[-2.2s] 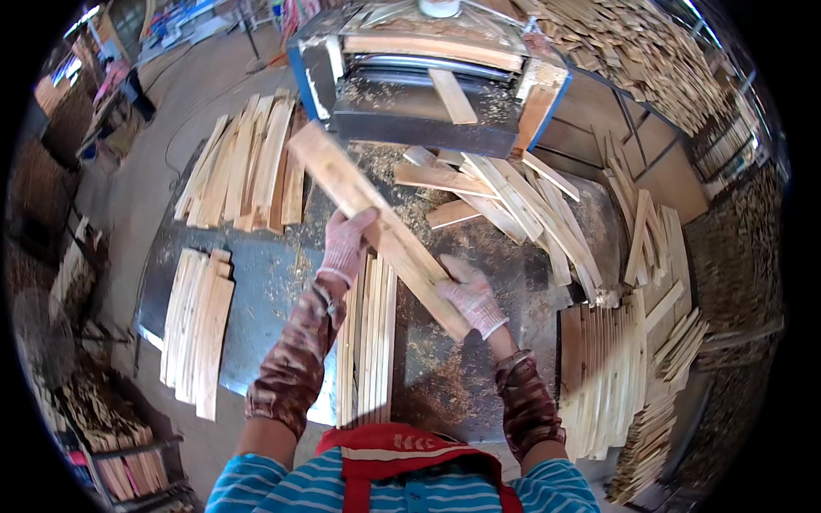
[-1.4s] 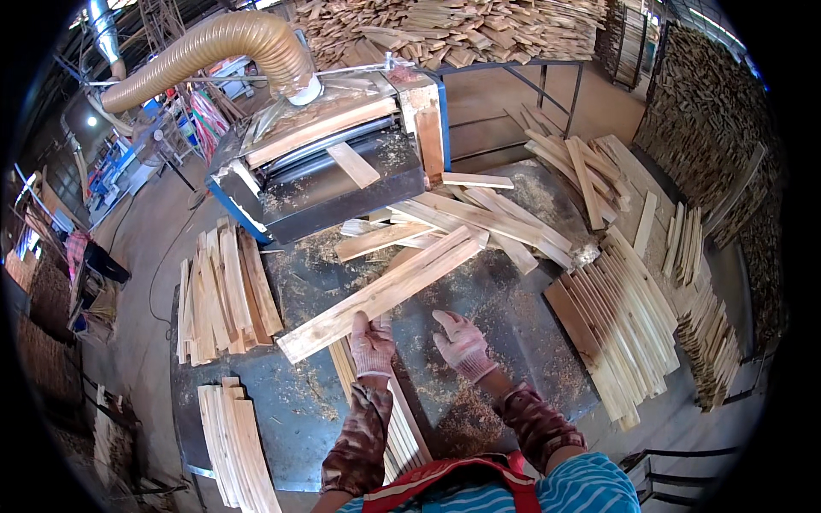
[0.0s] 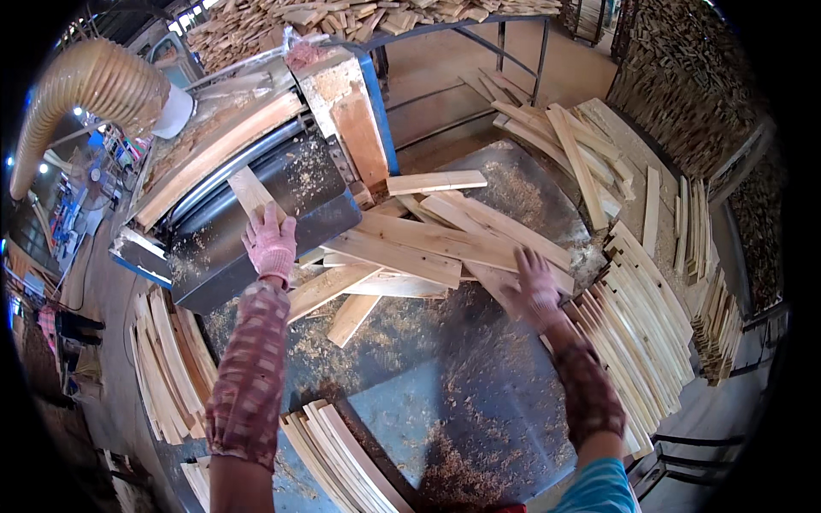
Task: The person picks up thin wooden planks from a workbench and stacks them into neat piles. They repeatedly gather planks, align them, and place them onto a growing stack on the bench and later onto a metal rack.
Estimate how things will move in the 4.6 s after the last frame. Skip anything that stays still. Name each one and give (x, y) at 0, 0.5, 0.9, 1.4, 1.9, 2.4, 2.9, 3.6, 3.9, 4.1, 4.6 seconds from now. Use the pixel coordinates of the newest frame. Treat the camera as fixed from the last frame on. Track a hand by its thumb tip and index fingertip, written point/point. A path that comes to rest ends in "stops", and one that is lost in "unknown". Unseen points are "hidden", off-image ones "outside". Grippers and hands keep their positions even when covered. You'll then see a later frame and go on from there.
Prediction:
wide pale wooden plank: (575, 381) (589, 393) stops
knotted tan wooden plank: (327, 287) (325, 290) (352, 326) (373, 402) (355, 419) (348, 408) (244, 442) (161, 355) stops
long pinkish wooden plank: (443, 241) (441, 295) (459, 357) (476, 378) (476, 378) (476, 378) (476, 378) (429, 407) (339, 434) (289, 484) (281, 473)
wooden plank with small knots: (391, 256) (391, 256) (391, 256) (395, 353) (436, 457) (402, 489) (391, 486) (391, 486) (391, 486) (388, 482) (389, 476)
left hand: (291, 221)/(271, 204) (328, 310)/(307, 273) (362, 372)/(328, 341) (358, 438)/(376, 434) (354, 459)/(378, 462) (355, 460)/(357, 461) (269, 483)/(272, 467) (405, 431)/(394, 401) (366, 476)/(344, 447) (312, 511)/(316, 490) (264, 487)/(301, 476)
right hand: (507, 285)/(521, 250) (482, 373)/(504, 348) (421, 379)/(443, 331) (451, 381)/(444, 362) (471, 464)/(467, 450) (435, 490)/(434, 475) (431, 473)/(435, 451) (421, 471)/(436, 438) (430, 475)/(436, 463) (423, 482)/(430, 477) (439, 449)/(438, 442)

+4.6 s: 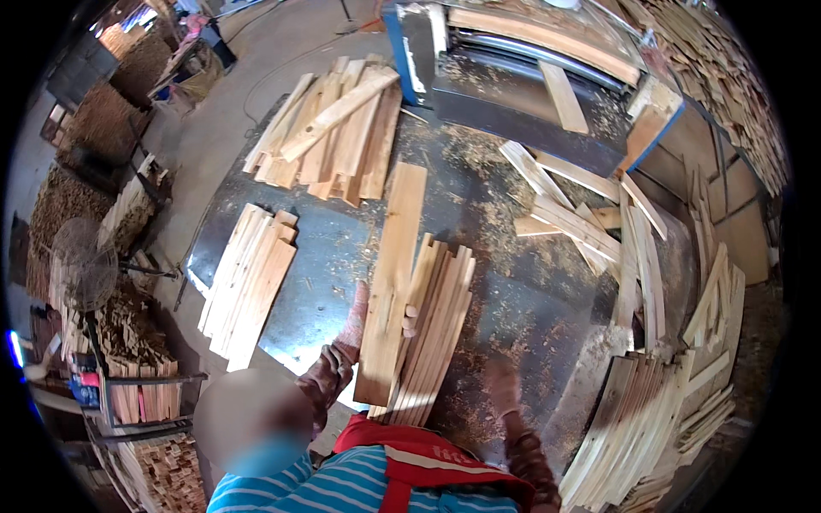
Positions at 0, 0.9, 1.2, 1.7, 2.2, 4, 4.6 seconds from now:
long pinkish wooden plank: (391, 282) (367, 302) (354, 309) (312, 304) (266, 284) hidden hidden
wooden plank with dark brown edge: (626, 263) (566, 295) (545, 339) (473, 336) (500, 329) (694, 354) (728, 335)
pale wooden plank: (648, 276) (648, 276) (648, 276) (648, 276) (648, 276) (648, 276) (612, 318)
left hand: (359, 282)/(410, 298) (352, 319)/(354, 315) (327, 298)/(359, 306) (301, 325)/(305, 319) (248, 301)/(244, 304) (453, 368)/(454, 360) (438, 361)/(439, 356)
right hand: (492, 368)/(493, 363) (527, 373)/(563, 360) (512, 411)/(550, 399) (454, 417)/(481, 397) (491, 411)/(520, 392) (679, 395)/(680, 400) (594, 325)/(605, 296)

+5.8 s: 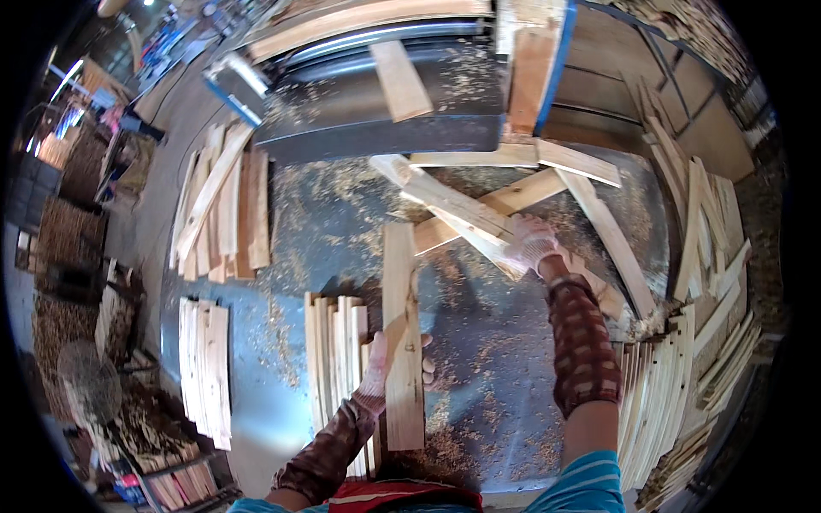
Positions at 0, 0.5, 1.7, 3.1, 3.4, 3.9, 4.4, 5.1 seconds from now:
pale wooden plank: (403, 333) (344, 368) (375, 364) (278, 336) (304, 369) (298, 376) hidden hidden
reddish wooden plank: (580, 276) (457, 350) hidden hidden hidden hidden hidden hidden
light wooden plank: (459, 209) (410, 245) (438, 308) (373, 400) (373, 400) hidden hidden hidden
whitish wooden plank: (430, 199) (430, 199) (430, 199) (442, 204) (413, 265) (375, 382) stops
long golden wooden plank: (500, 205) (500, 205) (500, 205) (500, 205) (500, 205) (500, 205) (494, 218) (334, 307)
long tan wooden plank: (611, 241) (611, 241) (611, 241) (611, 241) (611, 241) (611, 241) (605, 230) (543, 282)
left hand: (379, 336)/(429, 342) (317, 365)/(368, 369) (373, 400)/(382, 381) (285, 373)/(283, 351) (306, 399)/(309, 392) (374, 295)/(366, 266) (435, 285)/(429, 244) (290, 381)/(301, 369)
right hand: (513, 245)/(522, 223) (443, 307)/(468, 288) (422, 391)/(451, 366) (495, 262)/(518, 230) (425, 359)/(449, 334) (427, 388)/(428, 378) (614, 264)/(629, 248) (533, 333)/(559, 320)

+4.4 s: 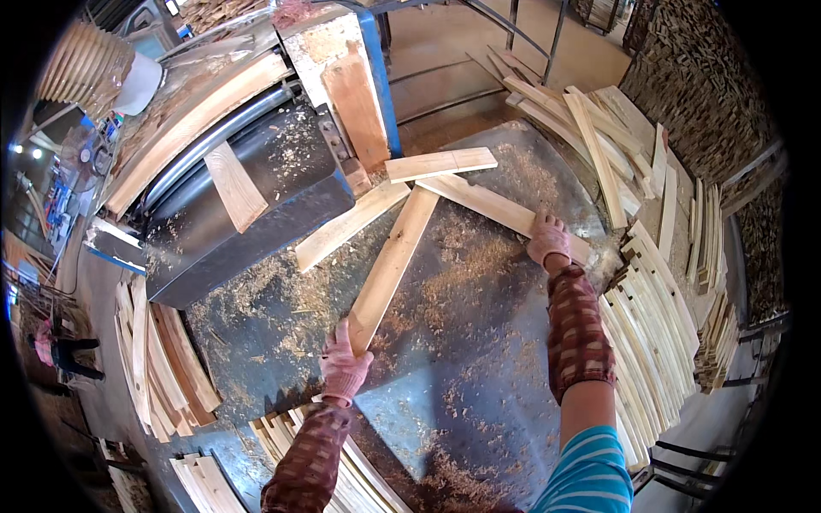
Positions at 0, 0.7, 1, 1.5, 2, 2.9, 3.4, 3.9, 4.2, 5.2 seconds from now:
long golden wooden plank: (391, 267) (284, 432) (211, 463) (127, 380) (140, 362) stops
long tan wooden plank: (507, 214) (466, 310) (462, 213) (483, 326) (340, 395) (302, 411) (320, 471) outside outside outside
short wooden plank: (441, 164) (441, 164) (441, 164) (441, 164) (441, 164) (310, 266) (396, 407) (380, 476) (186, 432) (135, 395)
cream wooden plank: (351, 224) (351, 224) (351, 224) (351, 224) (351, 224) (305, 275) (403, 412) (388, 476) (165, 427) (298, 477)
left hand: (370, 358)/(344, 324) (288, 505)/(294, 489) (276, 507)/(278, 489) (133, 388)/(137, 372) (364, 409)/(372, 388) (306, 414)/(340, 401) (330, 473)/(353, 450) outside/(336, 506) outside outside
right hand: (533, 239)/(541, 215) (484, 354)/(505, 326) (463, 247)/(482, 229) (505, 353)/(516, 320) (381, 413)/(388, 385) (360, 286)/(362, 258) (467, 431)/(437, 432) (432, 493)/(432, 474) (202, 470)/(216, 455) (335, 478)/(319, 485)

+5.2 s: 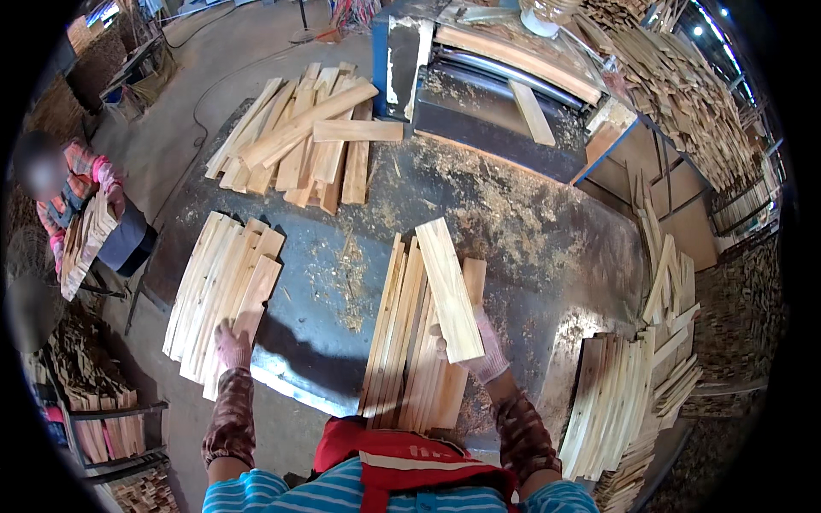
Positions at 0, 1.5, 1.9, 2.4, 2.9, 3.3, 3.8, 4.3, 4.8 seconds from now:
long tan wooden plank: (246, 321) hidden (258, 284) (258, 284) (258, 284) hidden hidden hidden hidden
short wooden plank: (358, 131) (366, 166) (359, 210) (273, 103) (287, 110) stops
cream wooden plank: (449, 289) (457, 322) (469, 342) (478, 318) (384, 298) (255, 307) (237, 301) (241, 275) hidden
bundle of aligned wooden planks: (410, 336) (410, 336) (410, 336) (410, 336) (410, 336) (410, 336) (410, 336) (418, 333) (429, 337)
left hand: (245, 330)/(231, 320) (348, 190)/(350, 188) (333, 256)/(346, 248) (285, 169)/(290, 165) (373, 327)/(372, 320) (257, 331)/(255, 329) (201, 304)/(212, 288) (388, 320)/(369, 304) (412, 324)/(406, 312)
right hand: (482, 304)/(444, 309) (454, 369)/(457, 357) (459, 374)/(463, 360) (467, 362)/(468, 349) (436, 359)/(435, 354) (466, 376)/(465, 373) (451, 388)/(453, 382) (439, 348)/(452, 344) (443, 356)/(457, 344)

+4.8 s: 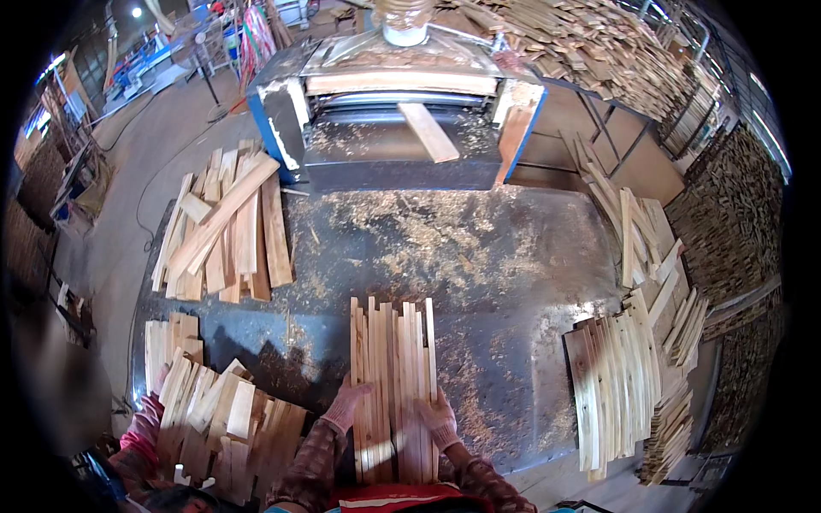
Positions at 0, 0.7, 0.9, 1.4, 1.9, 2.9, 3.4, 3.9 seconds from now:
bundle of aligned wooden planks: (393, 391) (480, 402) (509, 415) (605, 451) outside outside outside outside
left hand: (373, 384)/(366, 371) (448, 422)/(452, 408) (487, 430)/(488, 416) (552, 452)/(554, 441) (610, 496)/(612, 490) outside outside outside
right hand: (419, 401)/(431, 384) (476, 454)/(498, 416) (492, 457)/(507, 427) (571, 494)/(576, 479) outside outside outside outside

